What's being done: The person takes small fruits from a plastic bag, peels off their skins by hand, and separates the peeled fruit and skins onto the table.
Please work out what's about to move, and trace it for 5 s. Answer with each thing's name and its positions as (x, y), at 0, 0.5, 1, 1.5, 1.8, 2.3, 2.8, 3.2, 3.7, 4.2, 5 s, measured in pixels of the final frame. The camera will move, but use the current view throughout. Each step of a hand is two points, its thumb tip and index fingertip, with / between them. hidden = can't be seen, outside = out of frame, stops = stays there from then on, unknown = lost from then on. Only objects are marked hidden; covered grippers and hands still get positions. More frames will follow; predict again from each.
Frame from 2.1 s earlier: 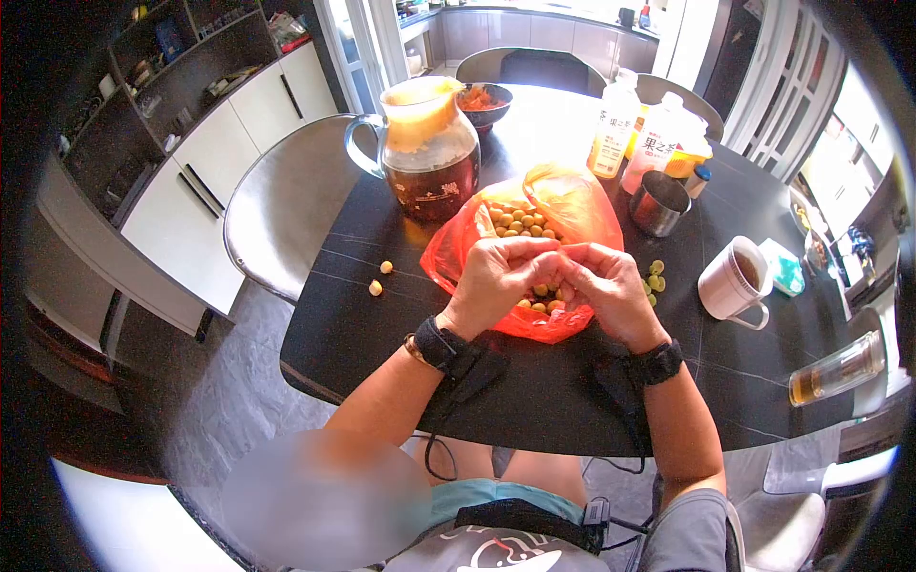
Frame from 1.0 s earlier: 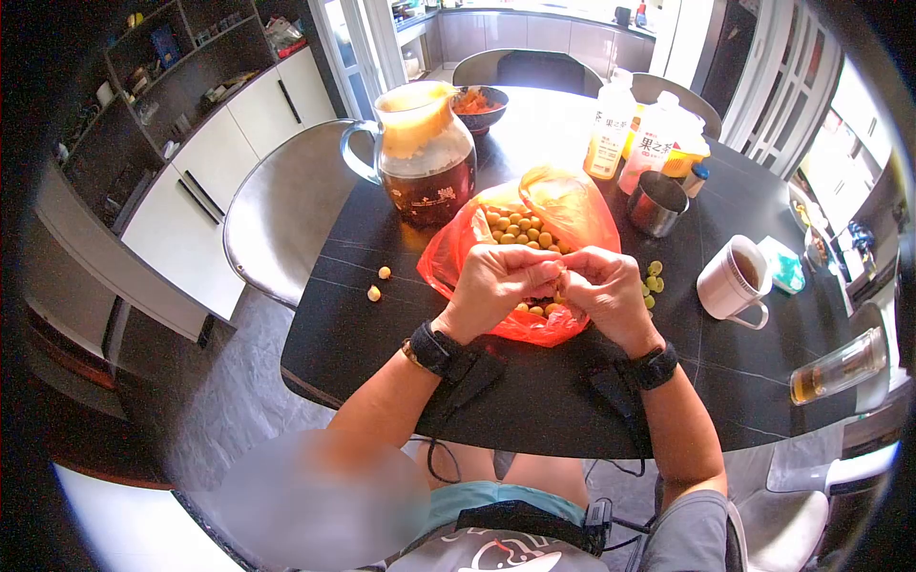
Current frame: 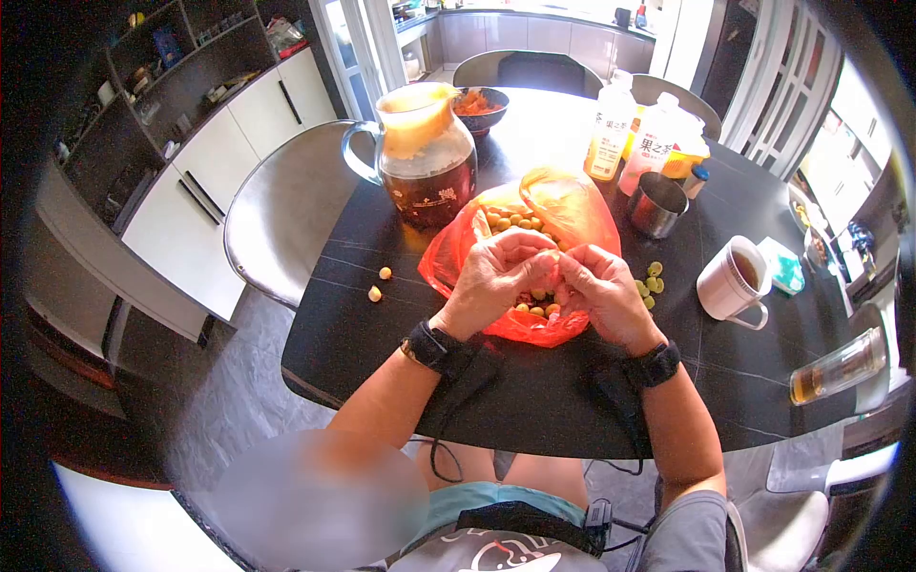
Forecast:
small pale fruit: (555, 255) (555, 255) (563, 261) (469, 221) (427, 246) (385, 274) (357, 266) stops
left hand: (551, 260)/(555, 247) (554, 259)/(562, 255) (558, 265)/(559, 264) (469, 227)/(469, 213) (390, 273)/(386, 266) (388, 277)/(381, 271) (491, 272)/(490, 267) (519, 274)/(515, 274) (557, 268)/(557, 247) (552, 268)/(557, 249) (550, 281)/(561, 258)
right hand: (572, 254)/(556, 269) (573, 258)/(548, 264) (561, 275)/(549, 277) (643, 257)/(631, 256) (642, 281)/(639, 276) (640, 277)/(639, 270) (647, 251)/(642, 247) (597, 255)/(591, 249) (573, 259)/(560, 255) (576, 262)/(559, 256) (571, 265)/(557, 264)

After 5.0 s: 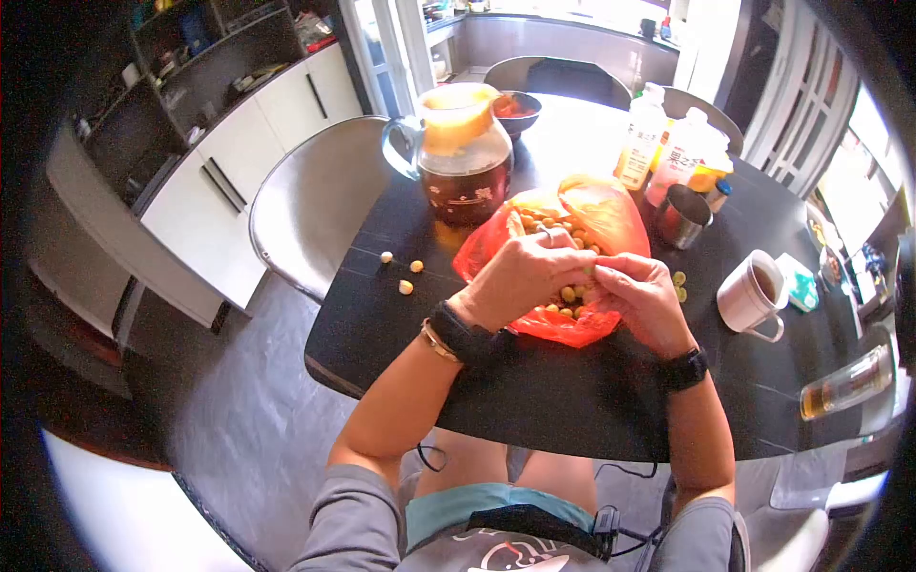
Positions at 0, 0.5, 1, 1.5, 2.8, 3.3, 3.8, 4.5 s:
left hand: (585, 282)/(596, 261) (573, 279)/(592, 260) (569, 286)/(582, 268) (573, 289)/(583, 271) (572, 283)/(581, 273) (570, 295)/(584, 271) (582, 274)/(592, 252) (576, 275)/(583, 258)

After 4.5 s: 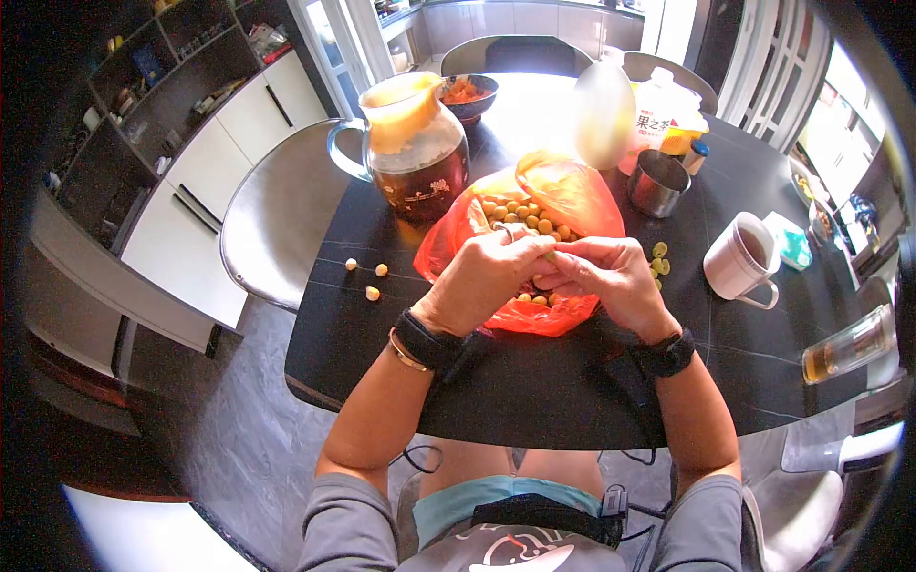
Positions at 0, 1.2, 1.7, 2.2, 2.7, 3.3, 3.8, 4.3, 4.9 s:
left hand: (542, 262)/(547, 243) (533, 267)/(541, 245) (553, 263)/(561, 229) (547, 262)/(546, 241) (535, 265)/(545, 252) (537, 269)/(544, 254) (542, 268)/(543, 262) (548, 269)/(549, 250) (552, 263)/(553, 246)
right hand: (565, 257)/(546, 252) (556, 255)/(538, 258) (568, 249)/(558, 235) (566, 251)/(553, 252) (564, 260)/(551, 264) (559, 265)/(549, 267) (558, 265)/(556, 271) (564, 255)/(557, 264) (565, 256)/(557, 258)

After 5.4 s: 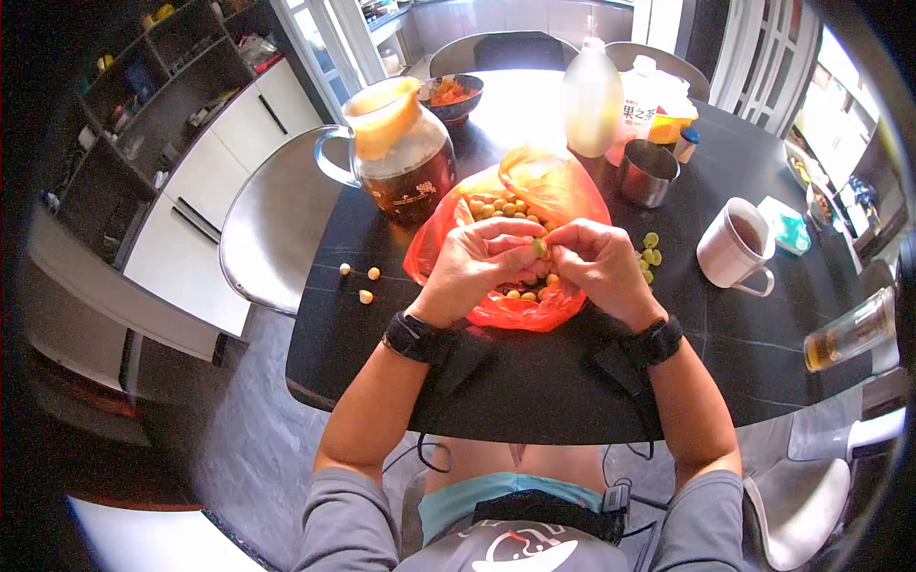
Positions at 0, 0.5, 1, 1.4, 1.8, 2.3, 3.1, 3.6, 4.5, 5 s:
left hand: (533, 253)/(540, 231) (533, 252)/(535, 233) (534, 257)/(538, 235) (533, 258)/(543, 239) (539, 252)/(549, 237) (525, 235)/(539, 221) (532, 244)/(545, 223) (533, 249)/(546, 238) (526, 236)/(527, 231) (527, 242)/(536, 238)

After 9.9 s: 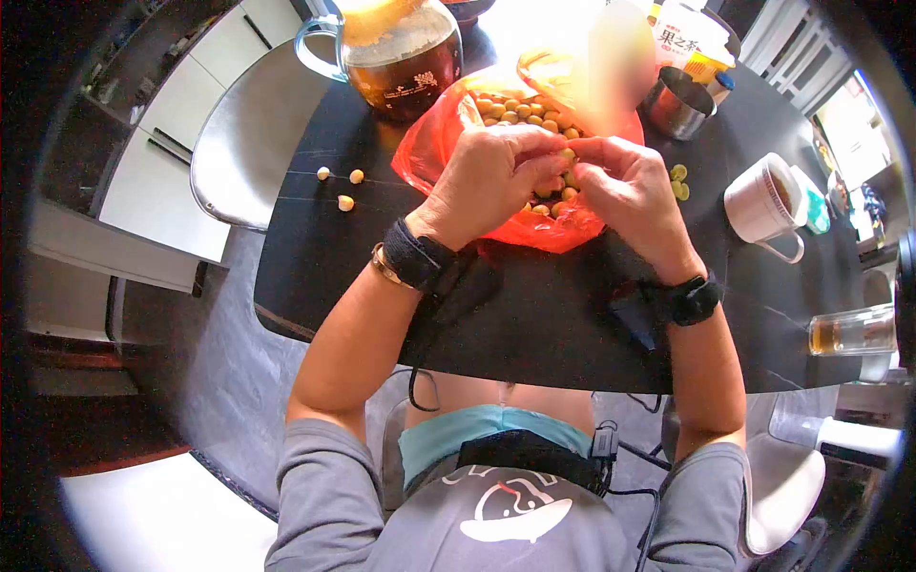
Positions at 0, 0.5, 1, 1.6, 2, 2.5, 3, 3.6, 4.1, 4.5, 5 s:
small round fruit: (567, 154) (569, 149) (561, 142) (572, 159) (571, 144) (353, 179) (356, 178) (352, 189) stops
piece of green fruit skin: hidden hidden (632, 143) (659, 193) (656, 190) hidden hidden hidden hidden hidden hidden
left hand: (563, 161)/(562, 152) (565, 148)/(565, 150) (566, 152)/(563, 134) (571, 166)/(567, 153) (570, 151)/(566, 142) (349, 176)/(346, 172) (357, 186)/(346, 181) (507, 156)/(507, 147) (552, 170)/(558, 158) (564, 157)/(568, 136) (564, 175)/(574, 148)
right hand: (573, 166)/(563, 155) (576, 172)/(567, 168) (640, 149)/(630, 143) (669, 198)/(665, 188) (668, 194)/(666, 187) (666, 175)/(659, 156) (668, 138)/(664, 129) (578, 158)/(569, 145) (580, 159)/(574, 146) (588, 150)/(570, 156) (581, 157)/(562, 167)

